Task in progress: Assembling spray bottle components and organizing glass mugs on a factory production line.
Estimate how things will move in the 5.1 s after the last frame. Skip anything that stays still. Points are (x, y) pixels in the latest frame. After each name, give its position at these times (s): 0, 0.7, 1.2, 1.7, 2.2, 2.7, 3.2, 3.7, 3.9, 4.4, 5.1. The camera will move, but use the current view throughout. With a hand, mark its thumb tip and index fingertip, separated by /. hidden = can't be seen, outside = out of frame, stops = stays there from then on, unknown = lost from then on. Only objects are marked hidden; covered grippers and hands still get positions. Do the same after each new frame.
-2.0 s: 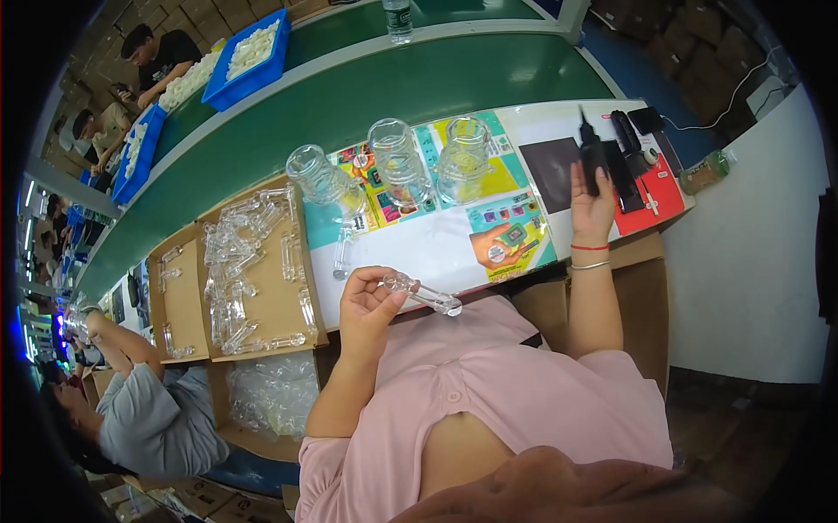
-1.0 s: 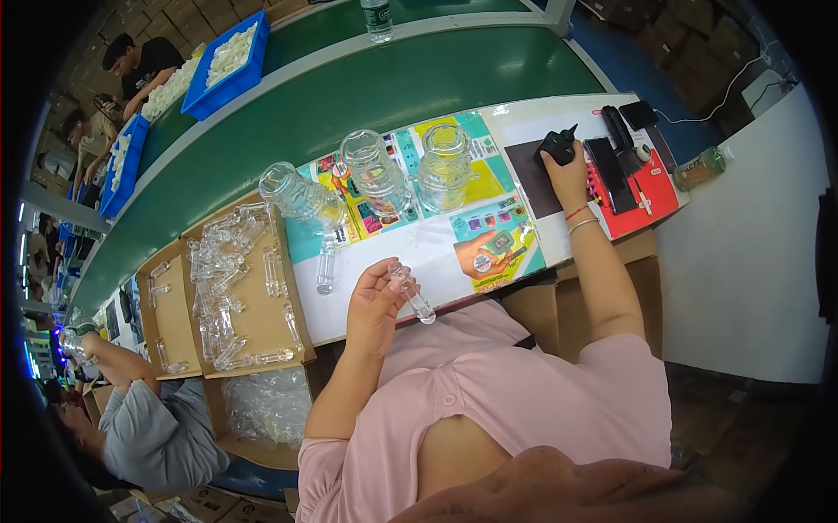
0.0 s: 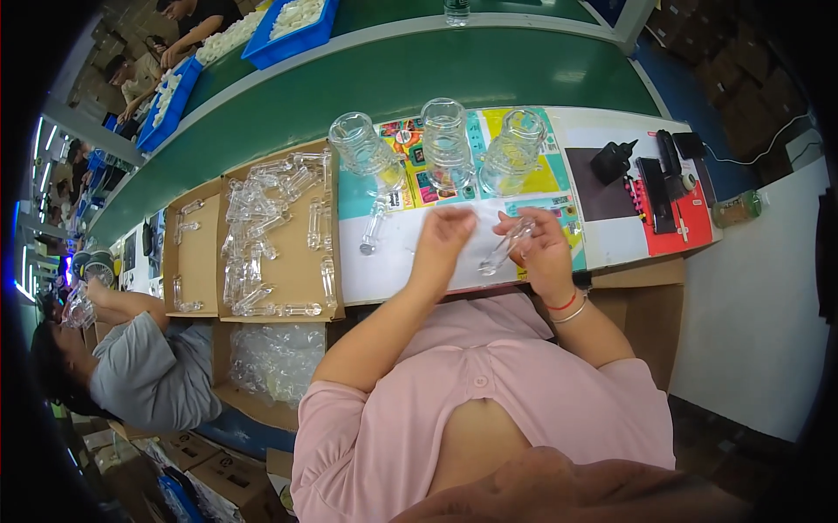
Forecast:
clear plastic bottle body: (446, 145) (428, 241) (398, 278) (395, 306) (398, 354) (274, 284) (272, 289) (275, 301) (273, 301) (296, 308) (350, 315)
clear plastic arm piece: (507, 246) (505, 276) (470, 294) (462, 325) (402, 301) (343, 275) (327, 330) hidden hidden hidden hidden
clear plastic arm piece: (373, 226) (373, 226) (373, 226) (373, 226) (373, 226) (373, 226) (373, 226) (373, 226) (373, 233) (412, 268) (433, 304)
left hand: (473, 223)/(456, 209) (440, 289)/(415, 226) (428, 327)/(405, 248) (428, 356)/(402, 270) (429, 380)/(417, 315) (336, 332)/(326, 263) (319, 350)/(285, 293) (289, 326)/(295, 275) (292, 330)/(290, 279) (345, 342)/(317, 281) (396, 342)/(353, 278)
right hand: (517, 244)/(516, 212) (533, 262)/(517, 230) (488, 296)/(491, 256) (549, 297)/(481, 222) (444, 295)/(398, 304) (382, 279)/(361, 259) (358, 336)/(335, 273) (372, 246)/(355, 222) (390, 222)/(370, 210) (421, 286)/(408, 257) (440, 327)/(417, 290)

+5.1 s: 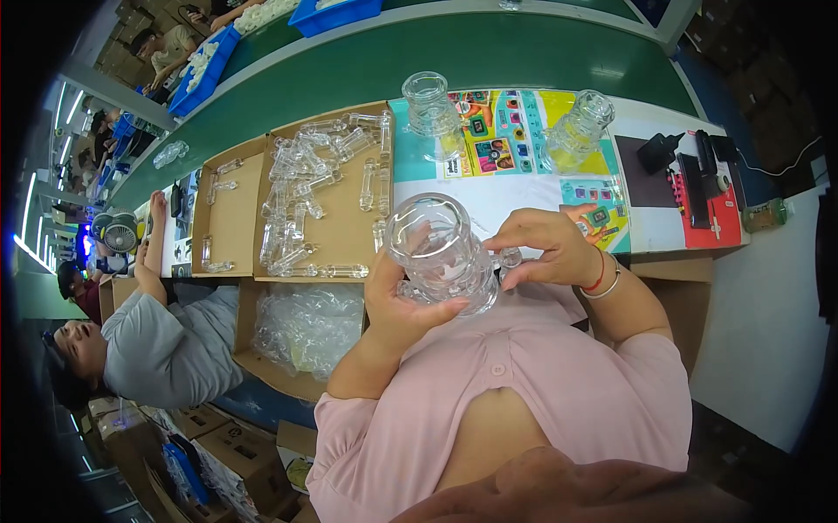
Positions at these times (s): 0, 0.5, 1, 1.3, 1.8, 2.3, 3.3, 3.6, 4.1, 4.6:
black glue bottle: (657, 152) (657, 152) (657, 152) (657, 152) (657, 152) (657, 152) (657, 152) (657, 152) (671, 165) (652, 202)
clear plastic bottle body: (440, 256) (492, 334) (458, 278) (414, 238) (400, 215) (363, 34) (381, 52) stops
clear plastic arm piece: hidden hidden hidden hidden (341, 196) (360, 66) stops
clear plastic arm piece: (508, 260) (532, 306) (514, 288) (477, 222) (424, 149) (399, 54) stops
clear plastic arm piece: (225, 184) (225, 184) (225, 184) (225, 184) (225, 184) (225, 184) (211, 194) (207, 198) (402, 194) (511, 232)
left hand: (462, 301)/(422, 231) (483, 340)/(465, 276) (474, 311)/(441, 257) (447, 280)/(405, 215) (397, 236)/(400, 237) (394, 49)/(371, 37) (221, 197)/(220, 192) (211, 208)/(202, 205) (375, 211)/(365, 191) (490, 258)/(470, 235)
right hand: (507, 288)/(490, 247) (557, 307)/(475, 257) (490, 227)/(446, 240) (506, 217)/(480, 184) (519, 214)/(509, 192) (534, 247)/(531, 234) (542, 243)/(540, 229) (656, 172)/(688, 171) (659, 171)/(666, 155) (692, 222)/(681, 170)

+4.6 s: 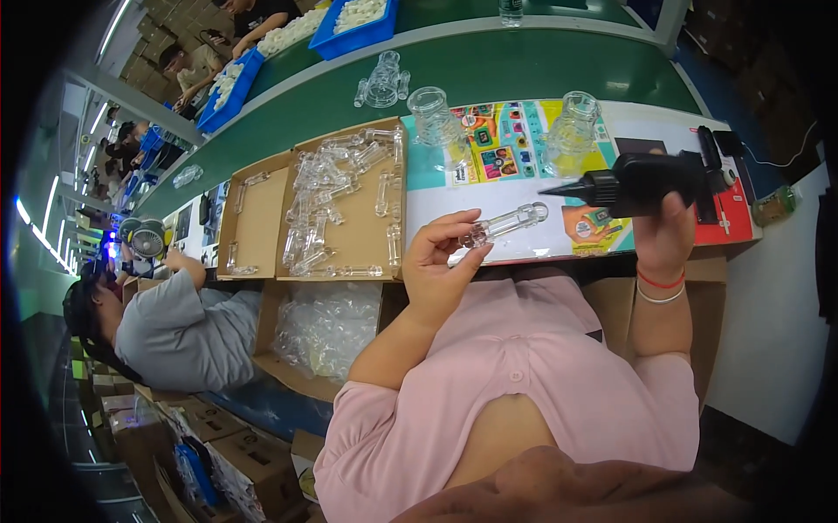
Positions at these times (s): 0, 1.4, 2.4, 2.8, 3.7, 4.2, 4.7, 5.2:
black glue bottle: (635, 184) (566, 243) (559, 306) (569, 315) (549, 329) (560, 298) (584, 179) (583, 183)
clear plastic arm piece: (504, 224) (497, 232) (488, 255) (472, 271) (487, 265) (472, 250) (437, 188) (409, 197)
left hand: (488, 249)/(466, 227) (485, 273)/(461, 260) (481, 276)/(460, 251) (473, 292)/(457, 254) (478, 285)/(457, 252) (478, 275)/(458, 251) (457, 203)/(442, 180) (383, 208)/(365, 198)
right hand: (677, 199)/(663, 151) (595, 249)/(583, 207) (556, 331)/(576, 285) (573, 348)/(598, 302) (559, 341)/(566, 330) (569, 320)/(576, 280) (605, 167)/(590, 167) (604, 167)/(588, 167)

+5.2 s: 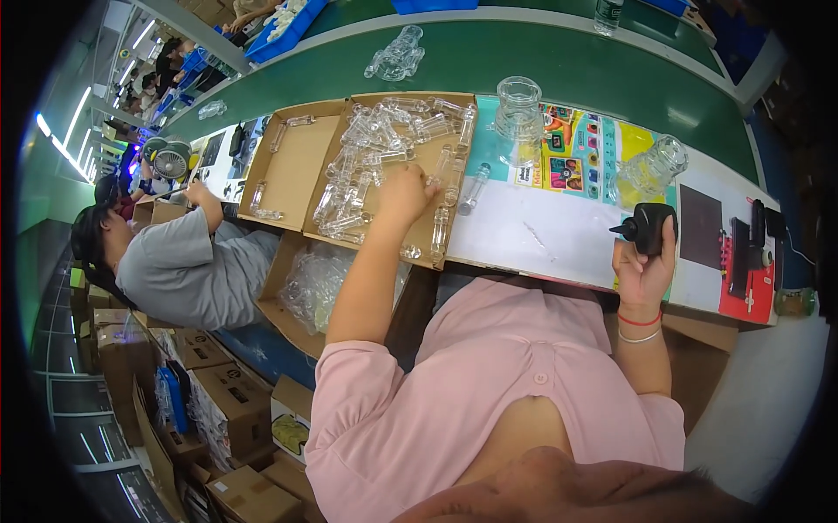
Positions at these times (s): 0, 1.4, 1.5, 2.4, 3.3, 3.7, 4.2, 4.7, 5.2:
black glue bottle: (647, 228) (617, 326) (616, 330) (628, 312) (611, 362) (612, 361) (588, 374) (589, 372) (662, 291)
clear plastic arm piece: (440, 167) (566, 244) (567, 244) (562, 252) (556, 284) (541, 290) (556, 289) (552, 270) (561, 265)
left hand: (435, 185)/(418, 169) (531, 286)/(524, 256) (531, 287)/(524, 257) (524, 284)/(533, 260) (528, 295)/(523, 252) (526, 303)/(529, 263) (528, 297)/(520, 259) (526, 291)/(520, 263) (538, 286)/(535, 259)
right hand: (672, 220)/(658, 215) (615, 356)/(648, 311) (613, 358)/(646, 316) (639, 325)/(654, 282) (598, 396)/(637, 364) (612, 399)/(642, 365) (594, 373)/(609, 383) (594, 374)/(611, 380) (689, 308)/(711, 251)

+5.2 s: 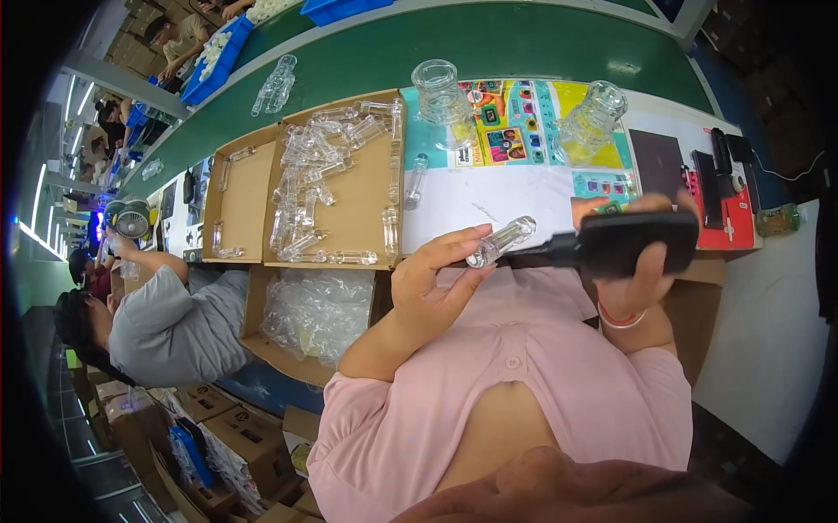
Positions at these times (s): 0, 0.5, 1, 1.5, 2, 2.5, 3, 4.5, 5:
black glue bottle: (618, 245) (688, 174) (676, 162) stops
clear plastic bottle body: (589, 122) (589, 122) (589, 122) (589, 122) (588, 136) (528, 208) (501, 233) (418, 281) (367, 247)
clear plastic arm piece: (501, 242) (520, 233) (537, 215) (596, 227) (632, 212) (576, 243) (555, 273) (447, 222) hidden
left hand: (489, 267)/(475, 242) (501, 228)/(499, 198) (530, 195)/(538, 192) (587, 206)/(585, 202) (578, 179)/(560, 126) (532, 278)/(502, 188) (506, 296)/(495, 203) (433, 285)/(399, 224) (371, 288)/(356, 225)
right hand: (654, 256)/(667, 188) (689, 191)/(685, 178) (663, 157)/(681, 153) (612, 233)/(618, 195) (653, 204)/(647, 177) (589, 245)/(582, 202) (587, 281)/(576, 212) (456, 233)/(447, 205) (440, 290)/(411, 241)

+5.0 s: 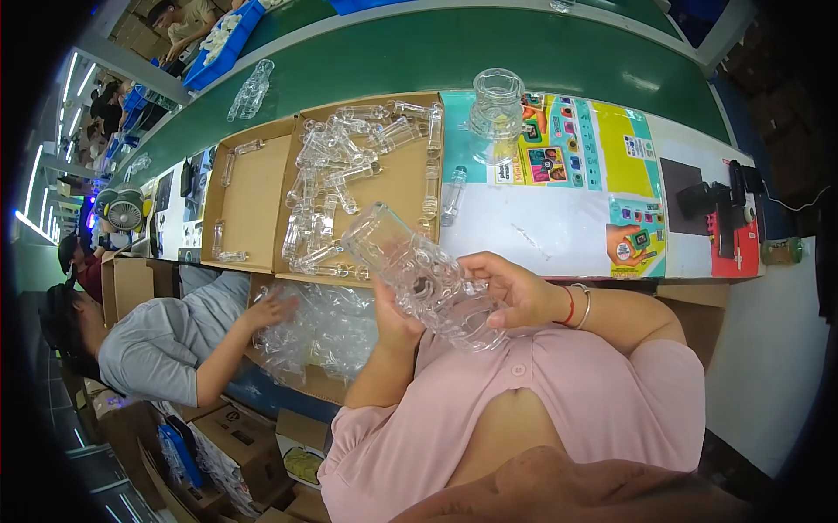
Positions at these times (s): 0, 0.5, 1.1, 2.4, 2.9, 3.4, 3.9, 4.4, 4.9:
clear plastic bottle body: (426, 278) (370, 271) (414, 268) (560, 379) (575, 296) (508, 276) (521, 280) (402, 23) (412, 45)
clear plastic arm piece: (453, 196) (453, 196) (496, 208) (606, 358) (599, 302) (586, 241) (559, 202) (439, 36) (437, 51)
clear plastic arm piece: hidden hidden hidden hidden hidden hidden (451, 240) (407, 111) (389, 62)
left hand: (422, 321)/(392, 242) (361, 300)/(356, 242) (429, 305)/(384, 243) (530, 386)/(540, 326) (554, 363)/(549, 274) (532, 309)/(504, 221) (506, 314)/(532, 323) (415, 36)/(376, 19) (386, 89)/(381, 57)
right hand: (490, 320)/(456, 265) (461, 193)/(458, 173) (494, 204)/(491, 180) (639, 351)/(570, 299) (634, 247)/(561, 251) (594, 252)/(587, 223) (585, 249)/(593, 229) (597, 248)/(603, 225) (606, 244)/(607, 225)

